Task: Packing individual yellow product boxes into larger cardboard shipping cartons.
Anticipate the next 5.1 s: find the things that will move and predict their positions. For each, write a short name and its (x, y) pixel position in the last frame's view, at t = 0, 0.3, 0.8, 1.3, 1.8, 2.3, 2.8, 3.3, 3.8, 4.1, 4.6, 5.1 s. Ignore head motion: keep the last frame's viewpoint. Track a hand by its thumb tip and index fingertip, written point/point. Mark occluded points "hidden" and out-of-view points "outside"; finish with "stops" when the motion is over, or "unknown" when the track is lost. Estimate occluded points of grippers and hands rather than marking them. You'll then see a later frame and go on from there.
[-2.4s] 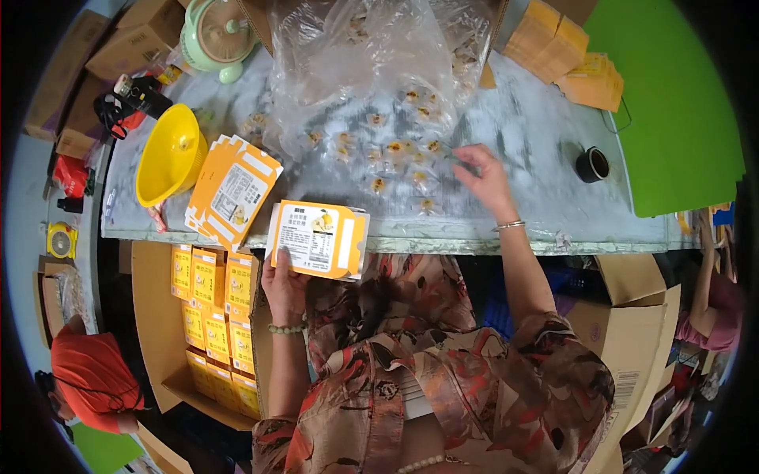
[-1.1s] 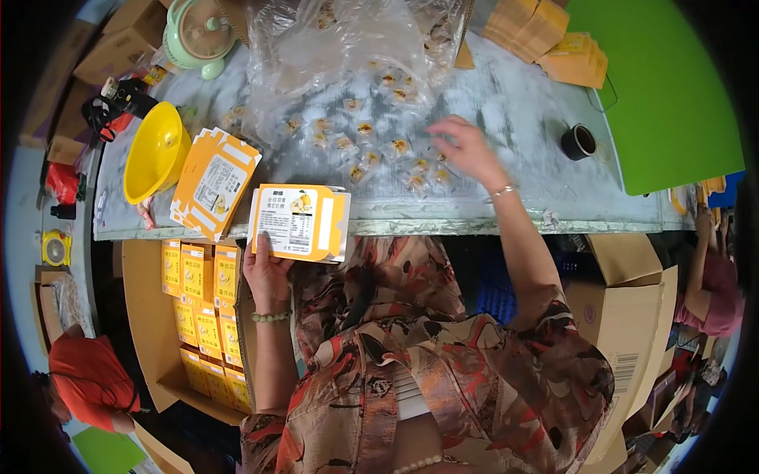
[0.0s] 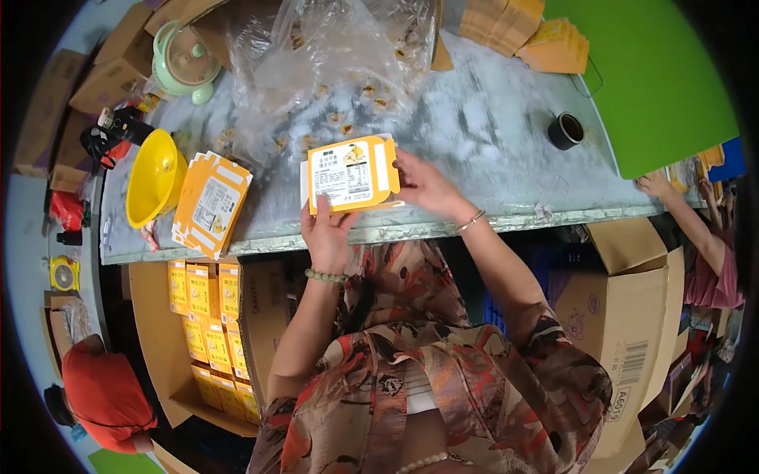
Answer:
yellow product box: (350, 174) (282, 213) (286, 234) (321, 182) (337, 170) (321, 149) (340, 257) (348, 294) (352, 270) (312, 288) (194, 359) (236, 295)
left hand: (321, 197)/(323, 191) (260, 250)/(270, 232) (258, 265)/(264, 252) (294, 200)/(291, 191) (308, 198)/(313, 190) (314, 220)/(318, 207) (316, 272)/(281, 239) (306, 294)/(314, 277) (285, 285)/(276, 259) (267, 272)/(306, 263) (201, 371)/(204, 366) (235, 316)/(243, 313)
right hand: (388, 194)/(383, 149) (394, 138)/(393, 105) (354, 192)/(344, 161) (414, 198)/(402, 152) (380, 174)/(370, 130) (364, 142)/(362, 89) (371, 244)/(370, 198) (377, 271)/(361, 256) (372, 287)/(367, 220) (331, 324)/(280, 252) (341, 213)/(331, 191) (356, 217)/(350, 202)

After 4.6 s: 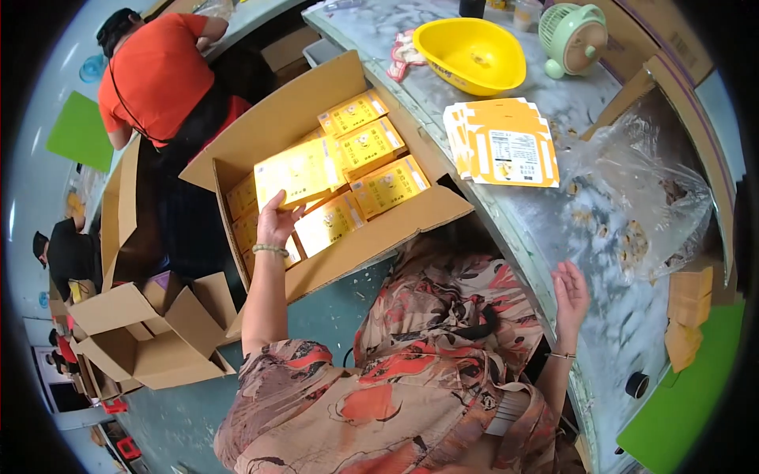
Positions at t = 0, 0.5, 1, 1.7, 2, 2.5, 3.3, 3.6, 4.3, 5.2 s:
yellow product box: (296, 174) (387, 186) (397, 178) stops
yellow product box: (512, 148) (512, 148) (512, 148) (525, 164) (504, 302) (547, 299) (521, 332) (501, 282) (504, 255) (516, 242)
left hand: (289, 190)/(293, 188) (368, 196)/(369, 201) (398, 163)/(383, 146) (496, 187)/(493, 149) (498, 271)/(513, 247) (529, 306)/(534, 276) (513, 314)/(526, 301) (482, 254)/(486, 245) (478, 231)/(481, 223) (487, 216)/(491, 219)
right hand: (559, 281)/(567, 262) (548, 287)/(554, 274) (556, 193)/(559, 184) (551, 168)/(562, 158) (535, 298)/(540, 289) (577, 324)/(594, 314) (538, 333)/(542, 322) (583, 248)/(609, 235) (565, 227)/(572, 212) (595, 285)/(607, 275)

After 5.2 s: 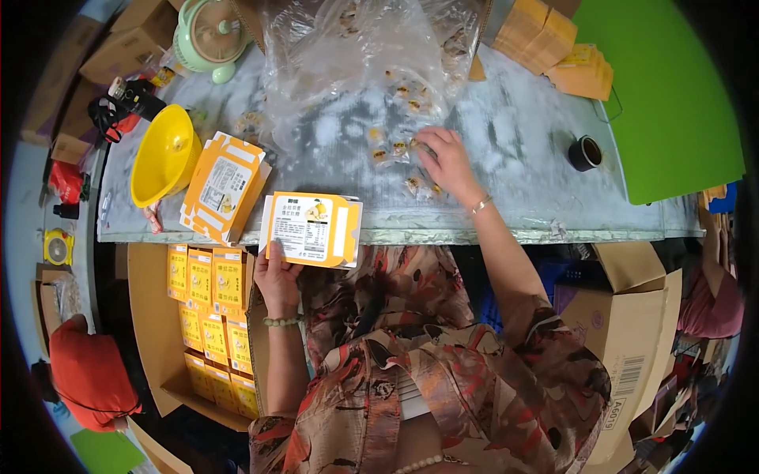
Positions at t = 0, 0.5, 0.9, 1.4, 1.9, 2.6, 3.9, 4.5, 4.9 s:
yellow product box: (311, 229) (331, 205) (375, 184) (310, 206) (303, 216) (350, 165) (352, 303) (317, 279) (200, 296)
left hand: (270, 246)/(278, 241) (296, 221)/(298, 216) (346, 201)/(346, 196) (278, 242)/(292, 227) (272, 246)/(279, 236) (318, 184)/(318, 176) (319, 297)/(325, 283) (270, 285)/(304, 284) (192, 319)/(193, 305)
right hand: (418, 158)/(416, 139) (428, 198)/(420, 167) (428, 184)/(429, 161) (399, 118)/(401, 100) (371, 183)/(368, 152) (385, 187)/(383, 148) (387, 280)/(375, 263) (362, 308)/(340, 223) (325, 256)/(295, 214)

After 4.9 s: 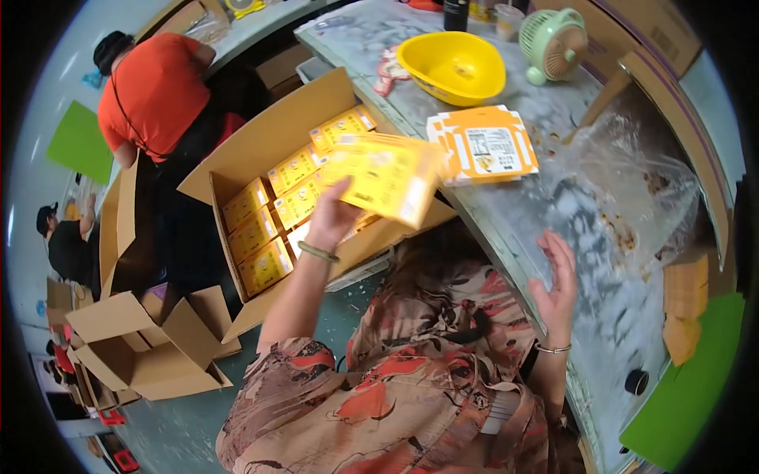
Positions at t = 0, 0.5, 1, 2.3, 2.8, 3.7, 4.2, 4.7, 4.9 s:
yellow product box: (382, 178) (289, 171) (293, 165) stops
yellow product box: (489, 146) (489, 146) (493, 145) (492, 328) (500, 316) (478, 279) (496, 266) (505, 260) (512, 256)
left hand: (349, 181)/(356, 173) (276, 180)/(280, 184) (363, 145)/(346, 131) (491, 324)/(511, 293) (497, 278)/(500, 275) (470, 262)/(476, 248) (491, 252)/(495, 237) (494, 241)/(497, 228) (500, 236)/(501, 224)
right hand: (526, 281)/(548, 241) (545, 288)/(548, 279) (532, 148)/(535, 143) (523, 328)/(522, 322) (532, 313)/(539, 293) (629, 223)/(629, 225) (640, 205)/(641, 204) (599, 209)/(603, 204) (596, 228)/(599, 215)

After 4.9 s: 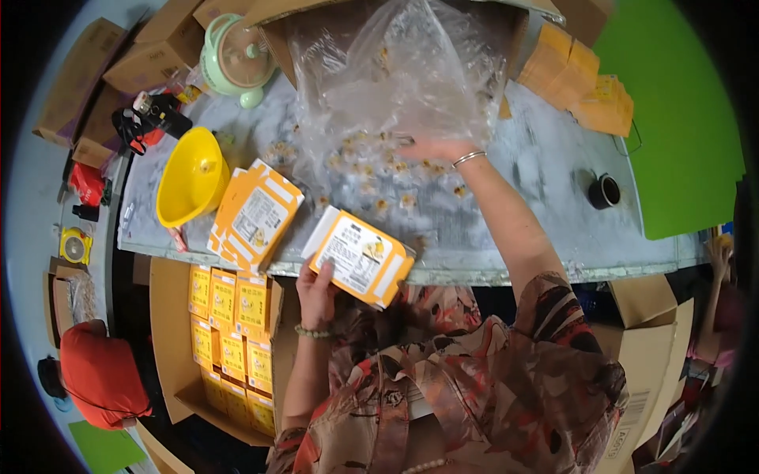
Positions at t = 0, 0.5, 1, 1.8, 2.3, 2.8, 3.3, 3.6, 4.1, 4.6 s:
yellow product box: (361, 257) (342, 273) (359, 267) (327, 271) (354, 228) (398, 218) (366, 224) (349, 227) (303, 268) (329, 251)
handful of wrapped candies: hidden hidden hidden (461, 228) (461, 228) (450, 234) (421, 222) (401, 227) hidden hidden
left hand: (327, 264)/(323, 250) (304, 286)/(308, 276) (317, 278)/(322, 268) (289, 285)/(292, 278) (325, 240)/(323, 235) (366, 233)/(366, 225) (337, 250)/(342, 240) (322, 259)/(327, 248) (277, 305)/(285, 289) (298, 278)/(303, 269)
right hand: (399, 153)/(395, 135) (379, 231)/(376, 209) (458, 197)/(455, 183) (396, 199)/(390, 188) (491, 252)/(494, 199) (437, 248)/(436, 201) (419, 226)/(422, 206) (405, 227)/(403, 213) (342, 214)/(340, 184) (439, 221)/(432, 191)

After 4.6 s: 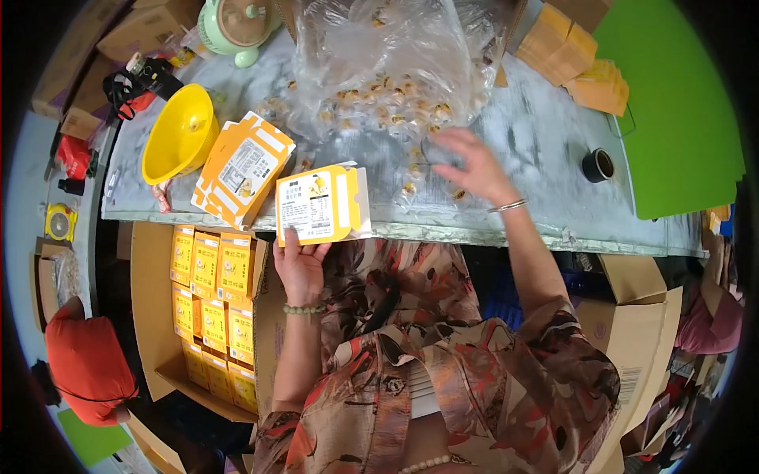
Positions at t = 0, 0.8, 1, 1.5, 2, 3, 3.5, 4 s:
yellow product box: (320, 205) (365, 175) (358, 177) (365, 171) (367, 231) (391, 308) (353, 289) (196, 334)
left hand: (287, 232)/(293, 224) (337, 190)/(329, 188) (331, 191)/(324, 187) (344, 206)/(337, 193) (356, 255)/(309, 207) (370, 317)/(367, 293) (297, 261)/(321, 242) (210, 344)/(210, 342)
right hand: (435, 176)/(429, 146) (407, 185)/(403, 162) (435, 205)/(435, 176) (405, 165)/(400, 171) (434, 204)/(440, 171) (419, 307)/(406, 280) (383, 328)/(348, 289) (404, 201)/(397, 177)

